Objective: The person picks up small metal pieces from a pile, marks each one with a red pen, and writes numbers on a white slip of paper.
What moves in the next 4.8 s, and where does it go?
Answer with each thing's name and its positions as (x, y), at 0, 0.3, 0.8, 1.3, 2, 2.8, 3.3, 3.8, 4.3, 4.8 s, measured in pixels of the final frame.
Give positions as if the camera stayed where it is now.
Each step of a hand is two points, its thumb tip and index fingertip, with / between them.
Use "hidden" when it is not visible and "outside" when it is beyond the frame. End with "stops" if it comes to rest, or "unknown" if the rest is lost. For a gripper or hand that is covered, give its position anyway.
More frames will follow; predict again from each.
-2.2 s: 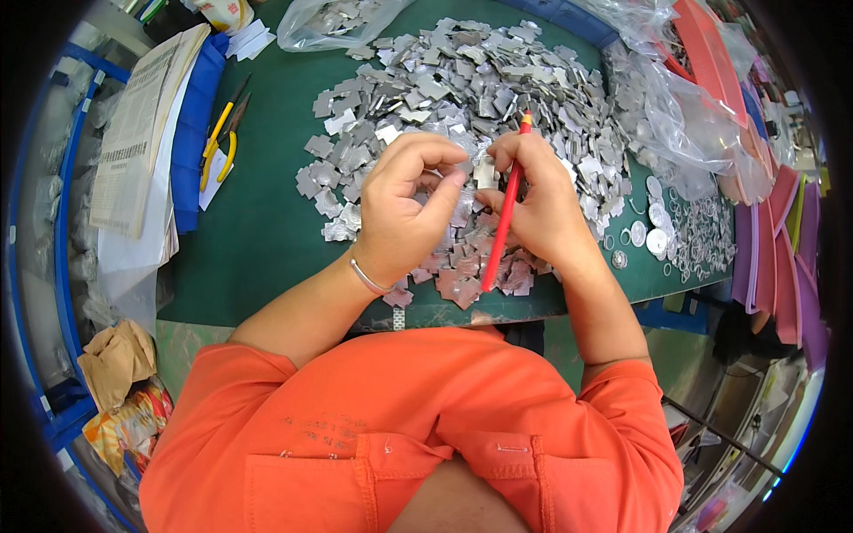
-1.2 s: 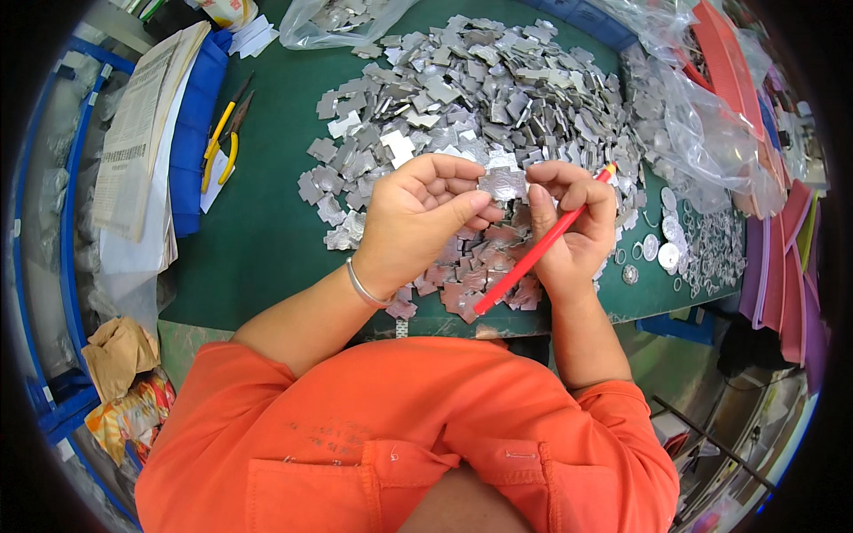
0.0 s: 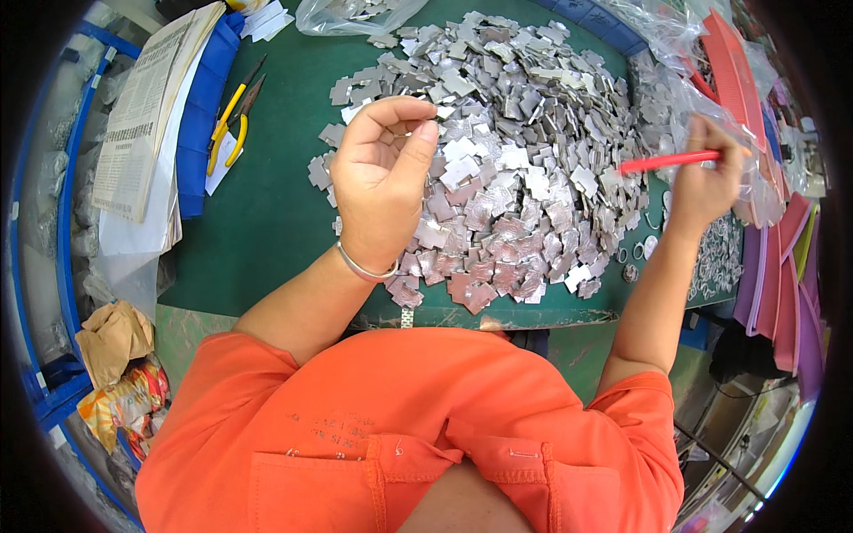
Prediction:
red pen: (682, 159) (513, 209) (590, 158) (540, 142) (534, 227) (553, 223) (564, 65) (514, 67) (532, 76) (551, 207)
small flat metal piece: hidden hidden hidden (523, 113) (482, 144) (502, 167) hidden hidden hidden hidden
small flat metal piece: hidden hidden hidden hidden hidden hidden hidden hidden (491, 64) (507, 157)
left hand: (431, 126)/(422, 103) (441, 137)/(435, 115) (474, 193)/(480, 170) (476, 185)/(480, 167) (470, 152)/(474, 137) (482, 187)/(487, 172) (448, 147)/(442, 114) (450, 148)/(449, 122) (456, 140)/(451, 109) (478, 159)/(486, 153)
right hand: (693, 120)/(702, 131) (505, 184)/(517, 183) (574, 117)/(600, 126) (529, 126)/(546, 113) (504, 164)/(538, 179) (512, 171)/(547, 176) (549, 42)/(570, 43) (505, 55)/(526, 44) (508, 58)/(530, 50) (514, 169)/(561, 170)

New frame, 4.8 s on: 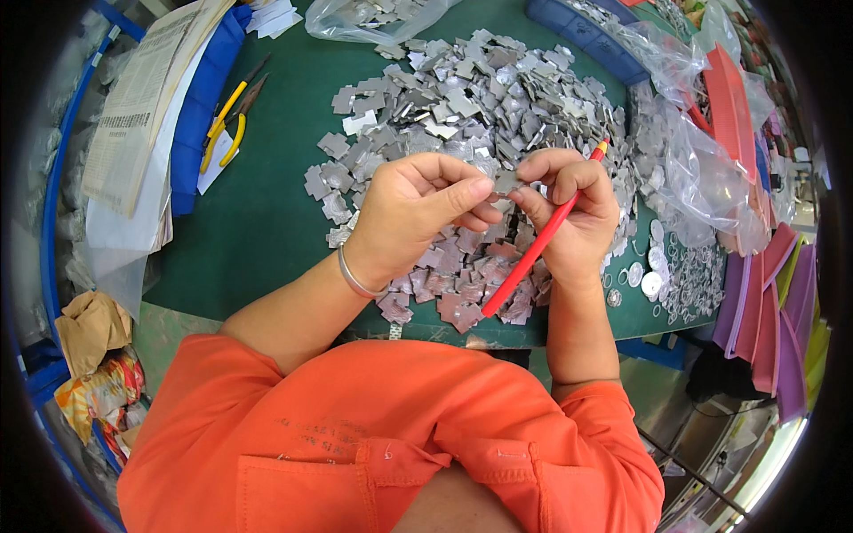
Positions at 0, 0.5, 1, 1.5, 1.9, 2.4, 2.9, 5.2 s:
red pen: (545, 233) (543, 247) (551, 245) (653, 52) (481, 179) (499, 258) (512, 278) (786, 149)
small flat metal piece: hidden hidden hidden hidden (460, 154) (469, 205) (475, 215) hidden
left hand: (479, 183)/(486, 176) (481, 195)/(481, 175) (475, 192)/(470, 166) (360, 189)/(358, 171) (383, 220)/(382, 195) (444, 191)/(451, 169) (444, 219)/(445, 209) (427, 247)/(442, 195)
right hand: (512, 194)/(558, 199) (507, 200)/(548, 214) (521, 187)/(550, 195) (632, 44)/(631, 47) (475, 159)/(492, 151) (478, 219)/(506, 228) (488, 230)/(525, 252) (787, 133)/(782, 140)

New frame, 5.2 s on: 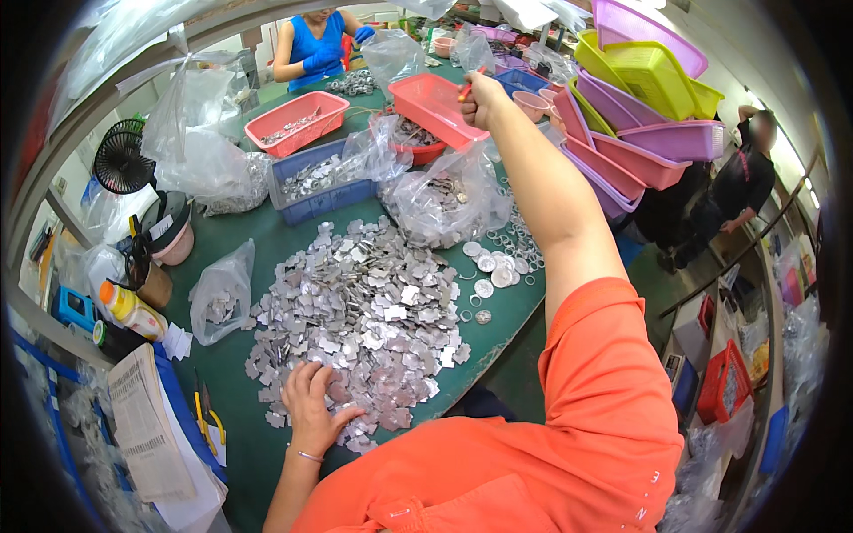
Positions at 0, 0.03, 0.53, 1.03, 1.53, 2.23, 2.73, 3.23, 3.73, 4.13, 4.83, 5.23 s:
red pen: (471, 84) (466, 87) (399, 368) (414, 295) (393, 336) (392, 336) (395, 345) (401, 338) (399, 341) (394, 344) (399, 315) (402, 326)
small flat metal piece: hidden hidden (325, 380) (324, 355) (342, 346) (349, 345) (351, 351) (352, 351) (361, 357) (351, 356) hidden hidden
small flat metal piece: hidden hidden hidden hidden hidden hidden hidden hidden hidden hidden (375, 323) (363, 349)
left hand: (352, 403)/(328, 374) (354, 404)/(330, 374) (333, 380)/(323, 372) (329, 358)/(317, 349) (339, 347)/(326, 329) (338, 355)/(339, 349) (336, 354)/(343, 354) (343, 361)/(333, 349) (344, 361)/(345, 355) (344, 366)/(333, 354) (340, 366)/(334, 357) (343, 360)/(348, 353)
right hand: (460, 74)/(460, 87) (455, 74)/(454, 89) (388, 384)/(376, 354) (397, 294)/(405, 287) (362, 343)/(371, 335) (363, 350)/(375, 337) (363, 354)/(377, 345) (370, 347)/(380, 331) (368, 349)/(380, 334) (366, 347)/(382, 341) (386, 324)/(389, 311) (373, 347)/(385, 326)

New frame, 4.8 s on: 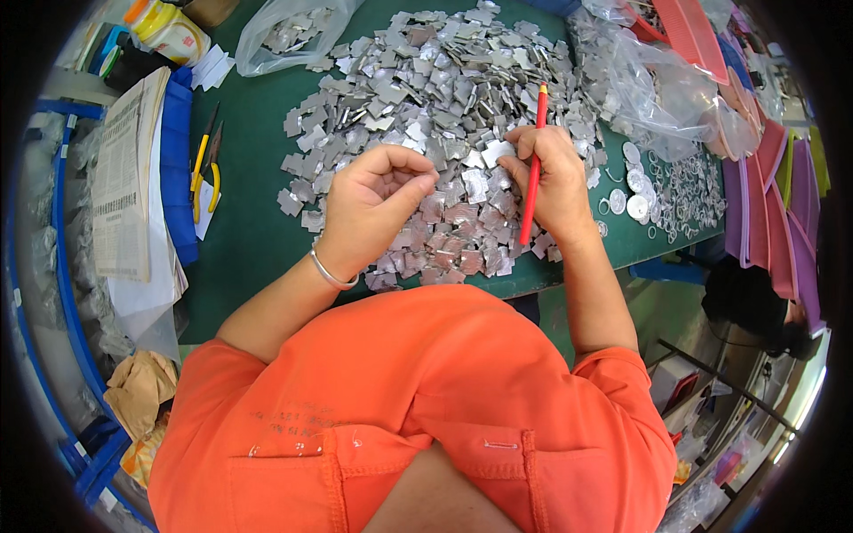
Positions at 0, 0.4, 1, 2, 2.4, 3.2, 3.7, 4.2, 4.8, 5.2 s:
red pen: (534, 165) (544, 188) (533, 195) (529, 208) (524, 216) (522, 197) (634, 111) (521, 179) (515, 204) (504, 135)
small flat metal piece: (498, 153) (472, 178) (458, 174) (455, 191) (463, 194) (461, 197) hidden hidden hidden hidden
small flat metal piece: hidden hidden hidden hidden hidden hidden hidden (464, 158) (457, 182) (441, 151)
left hand: (428, 181)/(426, 165) (438, 176)/(447, 170) (440, 183)/(437, 169) (439, 189)/(434, 159) (436, 188)/(438, 172) (429, 195)/(438, 184) (413, 180)/(419, 163) (424, 184)/(427, 164) (434, 194)/(433, 182) (419, 178)/(421, 155)
right hand: (508, 162)/(529, 152) (486, 184)/(524, 172) (479, 184)/(512, 175) (479, 186)/(510, 189) (475, 194)/(506, 212) (474, 179)/(499, 175) (607, 87)/(618, 86) (476, 169)/(508, 166) (472, 185)/(503, 194) (473, 125)/(498, 118)

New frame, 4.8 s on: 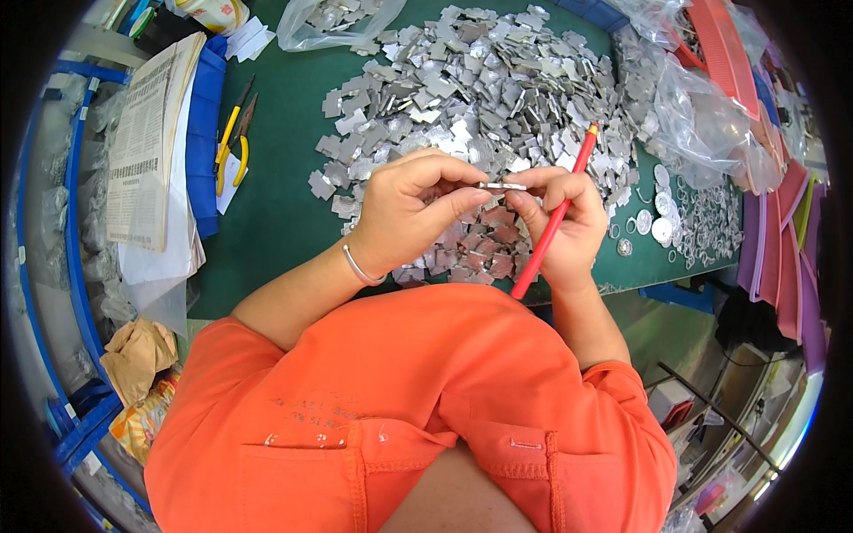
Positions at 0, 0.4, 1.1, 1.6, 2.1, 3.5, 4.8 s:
red pen: (556, 216) (552, 146) (524, 125) (543, 120) (549, 196) (554, 205) (726, 136)
small flat metal piece: (501, 187) (488, 154) hidden hidden hidden hidden hidden
small flat metal piece: hidden hidden hidden (503, 120) (482, 167) (485, 179) (716, 98)
left hand: (477, 196)/(477, 184) (463, 178)/(468, 155) (444, 162)/(447, 140) (442, 166)/(441, 136) (466, 179)/(469, 159) (470, 185)/(466, 151) (447, 174)/(449, 160)
right hand: (515, 192)/(545, 205) (522, 131)/(548, 128) (510, 123)/(523, 119) (508, 113)/(534, 115) (504, 174)/(539, 182) (517, 172)/(542, 185) (713, 114)/(720, 130)

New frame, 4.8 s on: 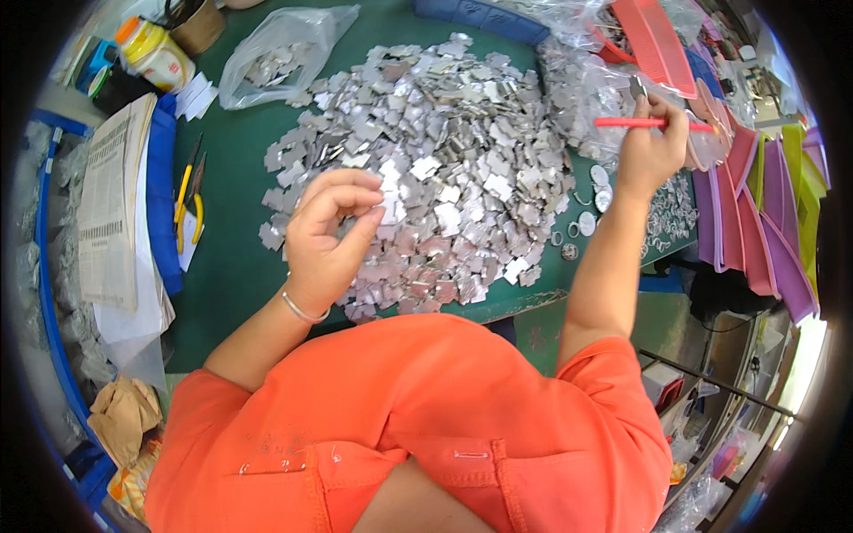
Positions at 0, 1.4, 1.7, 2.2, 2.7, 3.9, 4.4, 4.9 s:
red pen: (653, 123) (472, 215) (475, 221) (486, 220) (656, 134) (468, 211) (475, 222) (486, 219)
small flat metal piece: hidden (410, 200) (411, 203) (411, 198) (644, 106) hidden hidden hidden
small flat metal piece: hidden hidden hidden hidden hidden (400, 198) (413, 206) (421, 217)
left hand: (377, 213)/(377, 201) (395, 219)/(397, 203) (395, 219)/(393, 202) (389, 209)/(387, 192) (358, 203)/(355, 190) (369, 193)/(381, 187) (384, 212)/(381, 192) (397, 234)/(387, 210)
right hand: (637, 104)/(646, 118) (423, 216)/(460, 206) (428, 216)/(465, 207) (442, 202)/(472, 205) (642, 111)/(651, 127) (423, 202)/(456, 201) (434, 208)/(463, 215) (446, 200)/(462, 206)

